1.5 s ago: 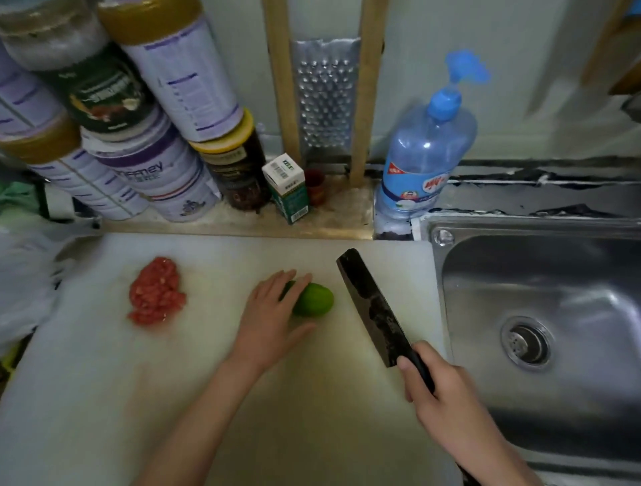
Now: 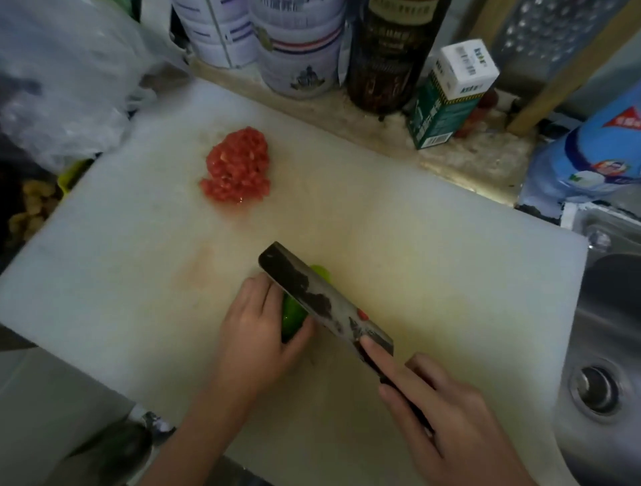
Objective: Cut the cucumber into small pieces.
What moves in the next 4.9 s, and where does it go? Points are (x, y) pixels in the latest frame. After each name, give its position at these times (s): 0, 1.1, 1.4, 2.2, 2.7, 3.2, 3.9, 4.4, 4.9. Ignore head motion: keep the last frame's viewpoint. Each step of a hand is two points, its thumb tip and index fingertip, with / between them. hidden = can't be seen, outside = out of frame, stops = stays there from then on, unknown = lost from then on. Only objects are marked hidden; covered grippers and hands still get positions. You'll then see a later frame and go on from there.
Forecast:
black kitchen cleaver: (335, 311) (272, 215) (281, 198) (341, 301) (361, 307) (345, 312) (351, 303) (338, 309) (326, 306)
green cucumber: (298, 304) (297, 316) (297, 316) (302, 318) (313, 317) (312, 325) (312, 314) (296, 287) (295, 288)
left hand: (308, 302)/(286, 281) (244, 151)/(247, 142) (225, 144)/(241, 139) (285, 285)/(292, 269) (327, 333)/(322, 286) (308, 329)/(298, 278) (338, 323)/(287, 259) (282, 287)/(296, 253) (311, 284)/(283, 236)
right hand: (382, 381)/(362, 329) (304, 250)/(299, 227) (312, 241)/(308, 216) (373, 380)/(356, 332) (404, 390)/(381, 336) (388, 396)/(354, 344) (394, 371)/(366, 328) (372, 401)/(347, 348) (356, 385)/(332, 337)

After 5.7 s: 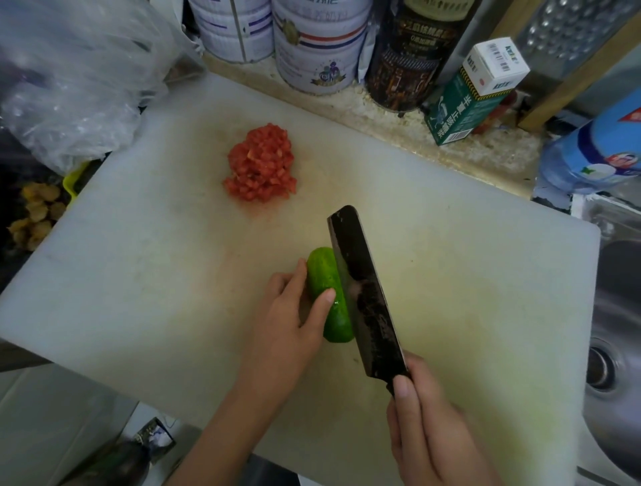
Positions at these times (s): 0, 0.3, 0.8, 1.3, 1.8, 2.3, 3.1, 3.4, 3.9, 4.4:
black kitchen cleaver: (369, 309) (360, 300) (353, 296) (351, 291) (337, 287) (372, 287) (426, 275) (444, 266) (474, 269) (469, 273)
green cucumber: (330, 295) (327, 294) (330, 293) (329, 293) (324, 294) (312, 299) (260, 270) (253, 272) stops
thinner cucumber half: hidden hidden hidden hidden (371, 273) (371, 273) (371, 273) (369, 274) (373, 269) (361, 257)
left hand: (329, 288)/(306, 247) (326, 287)/(318, 255) (327, 289)/(309, 253) (325, 291)/(306, 260) (320, 295)/(308, 265) (329, 306)/(291, 262) (276, 292)/(252, 247) (393, 273)/(324, 242) (373, 284)/(337, 253) (350, 275)/(334, 248)
right hand: (407, 411)/(375, 348) (393, 391)/(370, 343) (379, 378)/(355, 358) (367, 347)/(373, 355) (350, 336)/(355, 340) (404, 369)/(404, 379) (455, 323)/(463, 350) (478, 316)/(485, 341) (529, 324)/(507, 337) (525, 329)/(497, 336)

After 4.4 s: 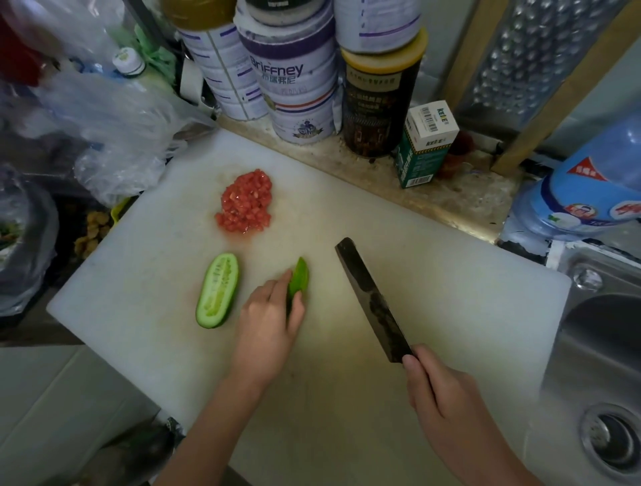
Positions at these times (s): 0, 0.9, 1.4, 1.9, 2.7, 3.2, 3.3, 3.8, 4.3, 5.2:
black kitchen cleaver: (378, 311) (325, 313) (305, 309) (311, 316) (305, 313) (305, 306) (305, 305) (309, 302) (314, 291) (316, 302)
thinner cucumber half: (297, 287) (292, 302) (290, 300) (287, 304) (285, 305) (288, 301) (289, 302) stops
left hand: (296, 300)/(288, 276) (297, 309)/(300, 292) (296, 305)/(299, 295) (300, 309)/(299, 295) (299, 313)/(295, 303) (297, 301)/(300, 291) (298, 302)/(301, 295) (301, 307)/(300, 293) stops
right hand: (407, 367)/(402, 372) (345, 366)/(341, 339) (315, 372)/(324, 333) (321, 376)/(329, 340) (315, 375)/(319, 340) (318, 370)/(323, 330) (320, 371)/(324, 333) (327, 360)/(329, 324) (331, 344)/(333, 309) (345, 362)/(343, 321)

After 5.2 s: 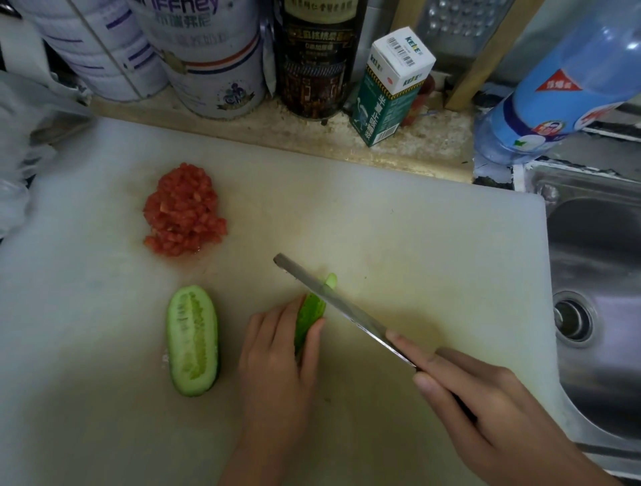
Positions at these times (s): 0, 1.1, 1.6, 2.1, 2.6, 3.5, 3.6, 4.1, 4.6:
black kitchen cleaver: (347, 310) (413, 313) (435, 310) (437, 309) (402, 319) (368, 321) (370, 321) (369, 328) (367, 326)
thinner cucumber half: (309, 321) (327, 344) (327, 344) (327, 344) (333, 330) (313, 326) (314, 326) (312, 333) (311, 332)
small cucumber end piece: (330, 281) (365, 256) (341, 251) (320, 246) stops
left hand: (317, 321)/(302, 301) (365, 257)/(370, 256) (331, 229)/(328, 230) (294, 260)/(310, 226) (341, 349)/(311, 308) (314, 312)/(300, 316) (315, 313)/(304, 317) (312, 315)/(299, 302) (310, 314)/(300, 307)
right hand: (417, 369)/(388, 320) (458, 374)/(431, 327) (484, 377)/(453, 335) (489, 383)/(457, 334) (466, 396)/(437, 344) (445, 380)/(407, 335) (450, 378)/(410, 335) (448, 381)/(410, 340) (446, 384)/(405, 344)

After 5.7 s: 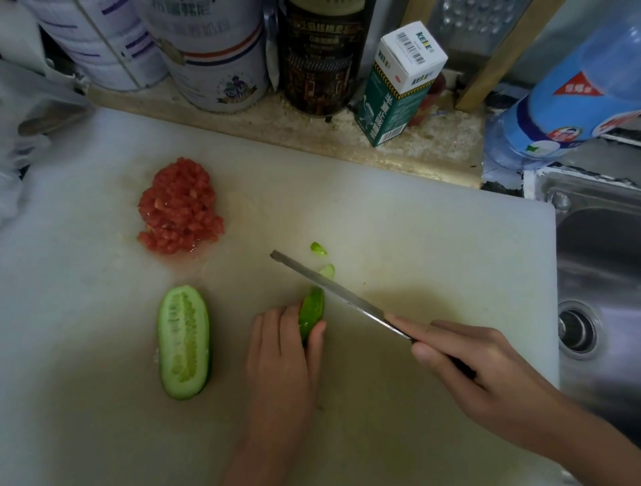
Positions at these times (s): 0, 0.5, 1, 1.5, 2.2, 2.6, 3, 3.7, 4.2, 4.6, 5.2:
black kitchen cleaver: (347, 296) (355, 330) (352, 329) (345, 301) (359, 344) (354, 339) (354, 328) (337, 338) (338, 339) (335, 317) (346, 313)
thinner cucumber half: (311, 317) (306, 331) (304, 331) (308, 320) (308, 343) (306, 340) (311, 331) (304, 339) (303, 338) (310, 332) (278, 347)
left hand: (315, 317)/(296, 309) (311, 321)/(298, 321) (309, 320)/(300, 313) (316, 318)/(297, 312) (315, 335)/(299, 309) (312, 328)/(297, 306) (315, 328)/(298, 317) (314, 331)/(297, 313) (311, 331)/(293, 315) (317, 328)/(297, 317) (286, 356)/(263, 339)
right hand: (417, 344)/(381, 308) (440, 383)/(400, 338) (434, 383)/(395, 341) (411, 342)/(378, 305) (447, 400)/(403, 355) (439, 394)/(398, 350) (423, 381)/(389, 339) (428, 392)/(384, 347) (420, 392)/(381, 347) (401, 363)/(369, 324) (410, 368)/(378, 325)

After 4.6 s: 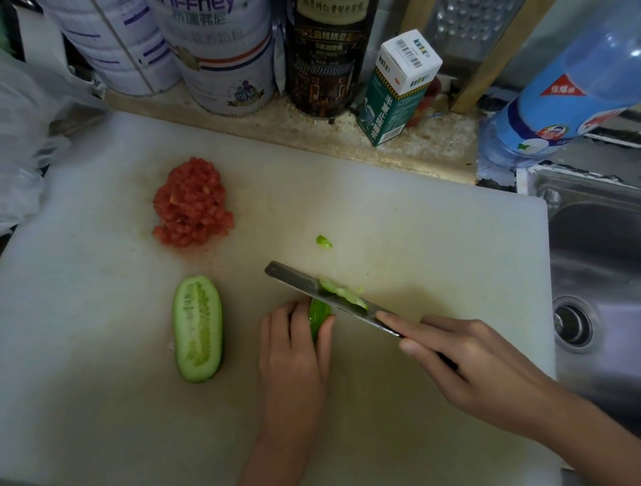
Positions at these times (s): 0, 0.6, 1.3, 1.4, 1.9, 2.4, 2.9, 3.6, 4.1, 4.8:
black kitchen cleaver: (342, 302) (352, 295) (332, 370) (331, 370) (330, 362) (329, 363) (323, 359) (310, 344) (321, 365) (320, 346)
thinner cucumber half: (317, 319) (287, 334) (278, 370) (278, 369) (279, 362) (279, 363) (282, 358) (283, 351) (280, 363) (287, 350)
left hand: (324, 315)/(304, 306) (295, 340)/(272, 327) (285, 357)/(274, 332) (286, 353)/(274, 331) (286, 348)/(272, 332) (284, 349)/(273, 334) (287, 344)/(273, 331) (287, 343)/(269, 333) (284, 353)/(274, 332) (294, 347)/(274, 338)
right hand: (405, 341)/(374, 308) (413, 344)/(383, 307) (415, 416)/(380, 373) (413, 414)/(378, 372) (410, 408)/(376, 366) (410, 410)/(374, 367) (404, 400)/(366, 359) (402, 392)/(362, 349) (406, 413)/(368, 368) (388, 384)/(355, 346)

